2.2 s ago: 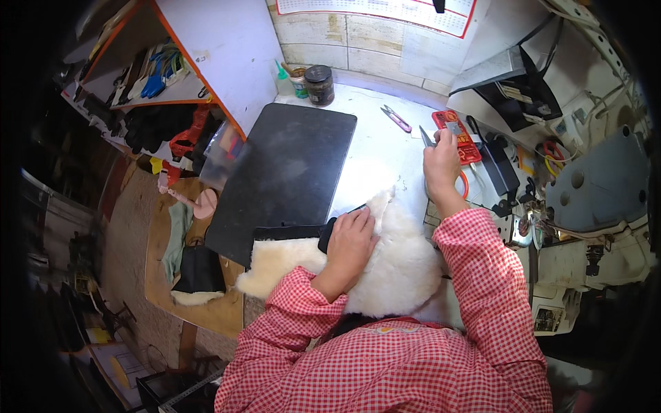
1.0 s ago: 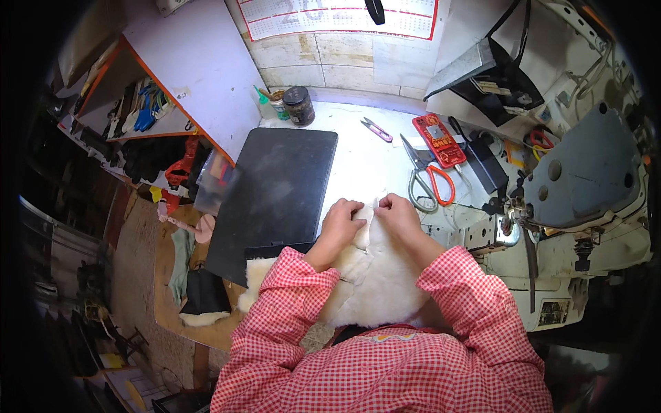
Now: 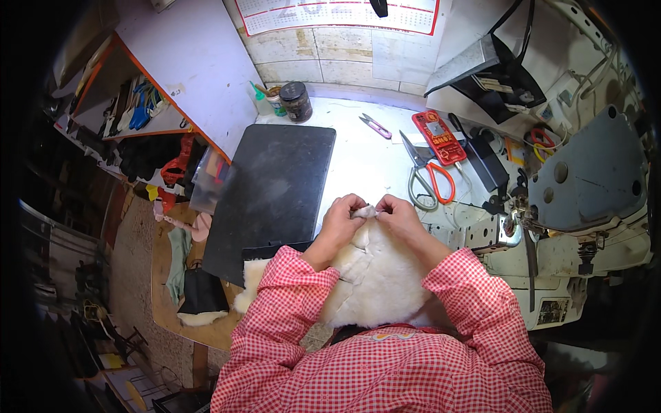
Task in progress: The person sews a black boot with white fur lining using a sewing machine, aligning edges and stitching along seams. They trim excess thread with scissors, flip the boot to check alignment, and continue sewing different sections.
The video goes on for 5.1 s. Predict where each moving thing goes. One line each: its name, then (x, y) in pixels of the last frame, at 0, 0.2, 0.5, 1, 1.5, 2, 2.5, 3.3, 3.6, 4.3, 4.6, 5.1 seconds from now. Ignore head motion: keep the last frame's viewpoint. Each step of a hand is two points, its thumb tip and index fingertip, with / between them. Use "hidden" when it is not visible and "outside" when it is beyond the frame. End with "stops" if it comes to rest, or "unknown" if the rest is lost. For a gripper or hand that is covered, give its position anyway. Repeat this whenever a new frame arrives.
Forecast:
black leather boot upper with white fur lining: (367, 271) (367, 271) (367, 272) (365, 272) (377, 284) (444, 321) (455, 332) (457, 299) (463, 296) (463, 288) (462, 288) (457, 290)
left hand: (363, 219)/(362, 210) (367, 218)/(365, 208) (368, 217)/(364, 213) (364, 216)/(364, 206) (376, 252)/(376, 246) (445, 304)/(456, 290) (449, 314)/(473, 300) (483, 265)/(481, 264) (483, 253)/(478, 253) (485, 240)/(478, 241) (482, 240)/(476, 240) (480, 234)/(476, 235)
right hand: (377, 215)/(376, 211) (377, 214)/(377, 210) (370, 212)/(372, 210) (373, 211)/(374, 209) (393, 229)/(392, 224) (471, 275)/(470, 274) (487, 295)/(491, 291) (486, 233)/(503, 222) (488, 229)/(510, 210) (486, 205)/(483, 195) (487, 219)/(492, 207) (481, 230)/(492, 215)

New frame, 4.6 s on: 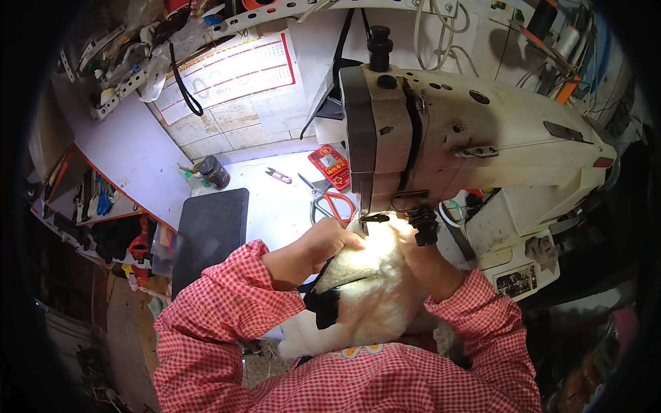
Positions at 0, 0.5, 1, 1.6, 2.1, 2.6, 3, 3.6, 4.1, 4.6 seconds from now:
black leather boot upper with white fur lining: (370, 292) (364, 295) (355, 295) (370, 289) (371, 290) (367, 291) (368, 292) (369, 293) (367, 291) (364, 286)
sewing machine handwheel: (611, 160) (611, 160) (611, 160) (606, 144) (606, 144) (613, 163) stops
right hand: (379, 224)/(382, 211) (372, 236)/(381, 219) (374, 286)/(375, 277) (605, 123)/(605, 114) (615, 139)/(613, 128) (530, 208)/(543, 186) (378, 216)/(375, 204) (371, 226)/(370, 195) (373, 219)/(370, 198) (372, 213)/(365, 194)

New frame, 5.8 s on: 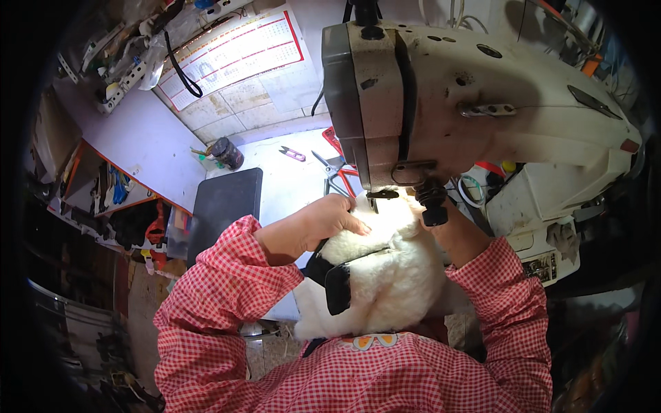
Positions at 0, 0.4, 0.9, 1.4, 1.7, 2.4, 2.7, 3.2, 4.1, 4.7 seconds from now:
left hand: (369, 233)/(371, 222) (365, 231)/(371, 219) (364, 220)/(368, 210) (361, 218)/(365, 211) (365, 219)/(362, 217) (365, 217)/(361, 214) (362, 211)/(359, 208) (363, 208)/(363, 205) (369, 202)/(365, 201) (371, 217)/(373, 210)
right hand: (382, 188)/(379, 166) (385, 188)/(380, 165) (401, 154)/(379, 160) (400, 147)/(382, 152) (410, 147)/(392, 152) (407, 150)/(394, 152) (406, 152)/(394, 152) (401, 152)/(393, 151) (614, 174)/(624, 153) (627, 177)/(622, 169)

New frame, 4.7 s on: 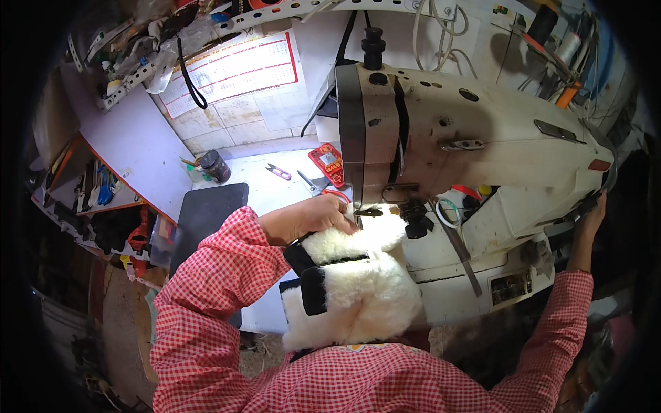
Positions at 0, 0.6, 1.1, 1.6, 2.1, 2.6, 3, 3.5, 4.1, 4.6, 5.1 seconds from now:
black leather boot upper with white fur lining: (353, 279) (339, 295) (345, 303) (354, 298) (355, 299) (346, 306) (346, 305) (349, 302) (350, 303) (344, 296) (350, 298)
pink thread snips: hidden (408, 311) hidden hidden hidden (356, 275) (355, 274) (364, 267) (358, 259) (388, 262) (375, 276)
left hand: (354, 235)/(355, 229) (338, 262)/(335, 262) (325, 264)/(321, 240) (341, 275)/(353, 259) (343, 281)/(343, 273) (330, 267)/(336, 265) (333, 265)/(338, 263) (335, 267)/(331, 263) (342, 277)/(340, 273) (301, 249)/(292, 221) (318, 292)/(333, 291)
right hand: (602, 194)/(597, 186) (615, 163)/(612, 160) (396, 305)/(396, 296) (420, 296)/(417, 285) (410, 293)/(410, 280) (368, 284)/(364, 269) (366, 282)/(362, 270) (368, 276)/(369, 260) (364, 266)/(359, 251) (379, 268)/(388, 253) (374, 283)/(376, 276)

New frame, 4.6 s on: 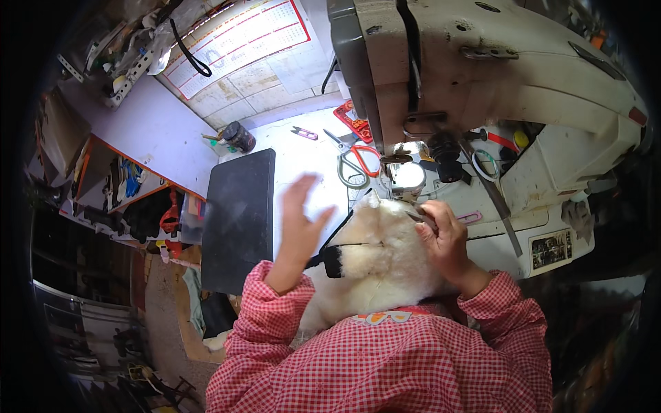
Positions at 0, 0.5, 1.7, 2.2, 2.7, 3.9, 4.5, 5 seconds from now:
black leather boot upper with white fur lining: (377, 256) (384, 258) (372, 257) (378, 257) (380, 260) (375, 278) (376, 273) (252, 186)
pink thread snips: (422, 218) (410, 234) (385, 267) (465, 222) (455, 213) (462, 225) stops
left hand: (330, 208)/(318, 180) (350, 253)/(365, 252) (350, 265)/(354, 262) (355, 255)/(351, 219) (354, 268)/(364, 264) (344, 294)/(351, 299) (356, 255)/(355, 234) (210, 211)/(212, 193)
right hand: (414, 224)/(423, 208) (409, 241)/(411, 234) (380, 274)/(389, 258) (456, 231)/(462, 229) (443, 235)/(445, 219) (400, 238)/(408, 234) (403, 245)/(408, 242) (389, 269)/(392, 238)

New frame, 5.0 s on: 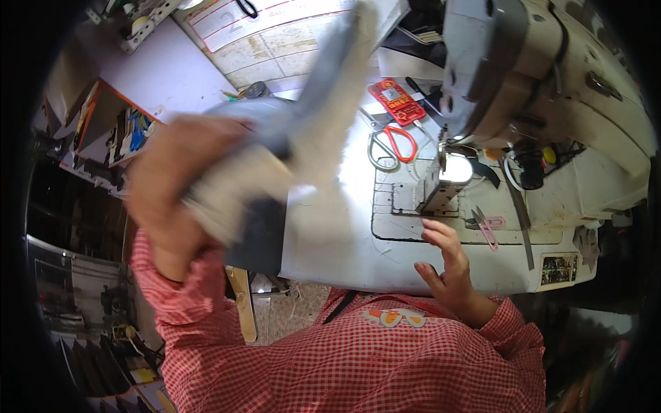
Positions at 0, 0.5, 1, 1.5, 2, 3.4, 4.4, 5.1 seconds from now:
black leather boot upper with white fur lining: (294, 150) (350, 198) (348, 192) (349, 192) (348, 191) stops
left hand: (235, 174)/(240, 152) (333, 271)/(339, 262) (350, 270)/(354, 252) (339, 284)/(345, 271) (336, 249)/(325, 231) (340, 273)/(344, 251) (342, 240)/(339, 237) (292, 223)/(292, 227)
right hand: (415, 263)/(426, 232) (397, 277)/(397, 265) (377, 252)/(367, 231) (379, 258)/(368, 233) (377, 261)/(366, 248) (359, 257)/(347, 220) stops

